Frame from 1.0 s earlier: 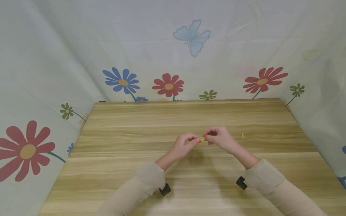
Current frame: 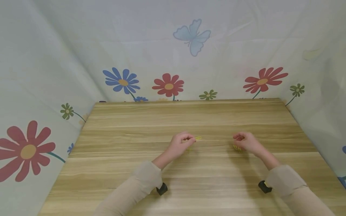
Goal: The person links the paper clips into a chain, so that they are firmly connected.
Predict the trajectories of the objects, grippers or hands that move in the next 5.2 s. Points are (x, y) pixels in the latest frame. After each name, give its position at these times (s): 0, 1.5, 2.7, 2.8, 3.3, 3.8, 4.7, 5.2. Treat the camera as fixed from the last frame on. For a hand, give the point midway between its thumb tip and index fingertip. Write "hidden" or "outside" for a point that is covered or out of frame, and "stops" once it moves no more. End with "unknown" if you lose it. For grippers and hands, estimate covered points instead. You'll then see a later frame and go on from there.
yellow paper clip: (240, 149) (239, 148) (209, 142) (207, 142) (202, 143) stops
right hand: (228, 139) (233, 143) (208, 143) (205, 144) (200, 145) (199, 144) stops

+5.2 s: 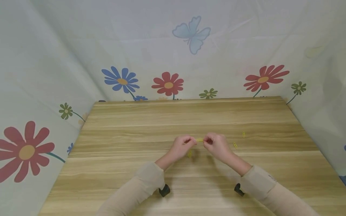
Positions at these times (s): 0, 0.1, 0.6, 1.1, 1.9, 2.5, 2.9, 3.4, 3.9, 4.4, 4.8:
yellow paper clip: (235, 145) (235, 145) (235, 145) (235, 145) (235, 145) (235, 145) (236, 145) (226, 139) (217, 140) (210, 140) (205, 141)
right hand: (201, 141) (202, 140) (202, 139) (200, 140) (220, 133) (232, 143) (230, 145) (222, 138) (214, 139) (208, 139) (203, 140)

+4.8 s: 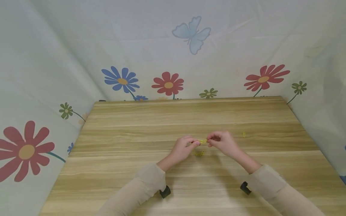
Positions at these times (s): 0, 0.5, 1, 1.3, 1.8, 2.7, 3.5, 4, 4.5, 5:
right hand: (203, 140) (201, 142) (201, 142) (201, 142) (202, 139) (204, 139) (237, 127) (238, 130) (238, 133) (239, 135)

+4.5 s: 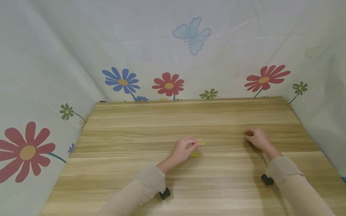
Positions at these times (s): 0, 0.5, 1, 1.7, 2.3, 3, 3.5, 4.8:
yellow paper clip: (244, 135) (245, 139) (238, 137) (219, 138) (210, 139) (206, 142) (205, 142) (201, 143)
right hand: (239, 134) (240, 135) (236, 134) (217, 136) (209, 137) (205, 139) (204, 140) (199, 142)

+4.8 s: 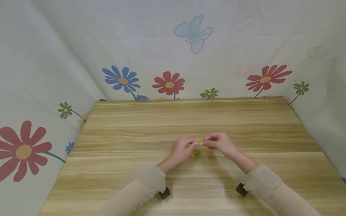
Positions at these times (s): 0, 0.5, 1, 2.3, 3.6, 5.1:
right hand: (200, 141) (199, 143) (200, 143) (183, 146) (196, 144) (196, 146)

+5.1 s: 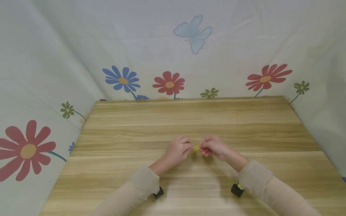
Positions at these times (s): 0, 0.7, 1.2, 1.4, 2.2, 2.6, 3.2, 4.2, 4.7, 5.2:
yellow paper clip chain: (196, 149) (196, 148) (197, 146) (196, 149) (197, 141) (201, 141) (198, 149) (198, 148) (200, 143) (197, 148)
left hand: (190, 147) (190, 147) (192, 143) (194, 140) (199, 128) (202, 129) (192, 137) (189, 141) stops
right hand: (196, 145) (198, 142) (197, 138) (196, 137) (191, 152) (188, 154) (196, 143) (201, 139) (207, 132) (203, 140)

